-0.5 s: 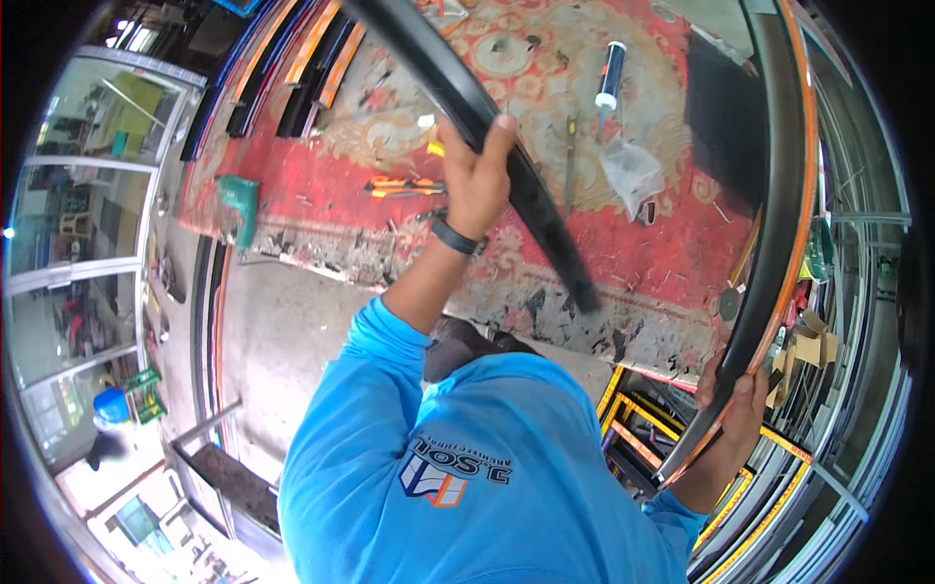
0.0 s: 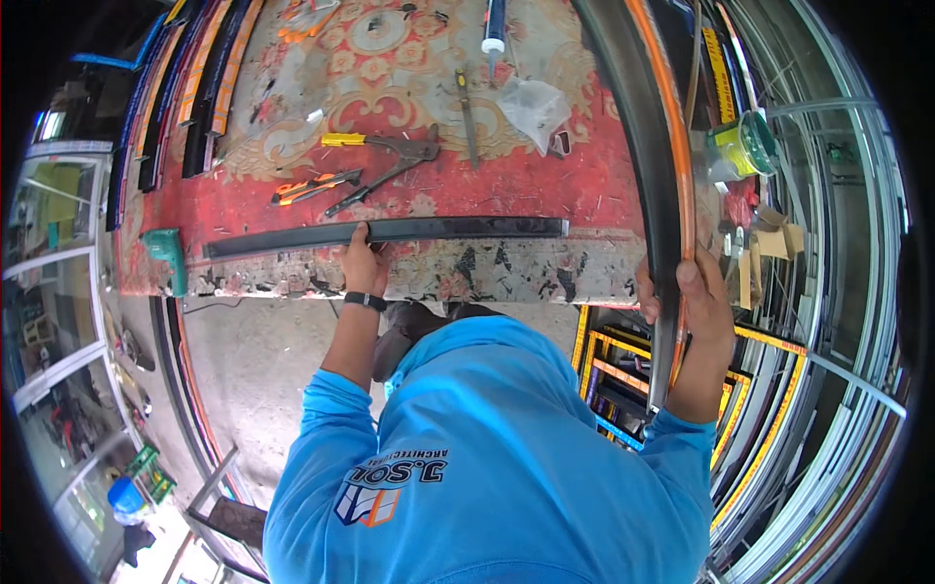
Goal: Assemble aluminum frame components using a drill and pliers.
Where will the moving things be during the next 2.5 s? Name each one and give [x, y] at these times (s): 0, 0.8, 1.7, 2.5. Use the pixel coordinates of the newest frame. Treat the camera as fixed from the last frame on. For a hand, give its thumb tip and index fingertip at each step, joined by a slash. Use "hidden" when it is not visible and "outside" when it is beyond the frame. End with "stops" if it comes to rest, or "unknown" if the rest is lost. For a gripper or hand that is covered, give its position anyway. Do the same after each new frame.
short black aluminum bar: [387, 229] [431, 253] stops
black aluminum frame with orange tape: [657, 131] [673, 110] [762, 9] hidden
left hand: [362, 224]/[366, 225] outside unknown
right hand: [695, 266]/[647, 240] [744, 145]/[679, 195] [753, 308]/[800, 237] [801, 89]/[879, 163]

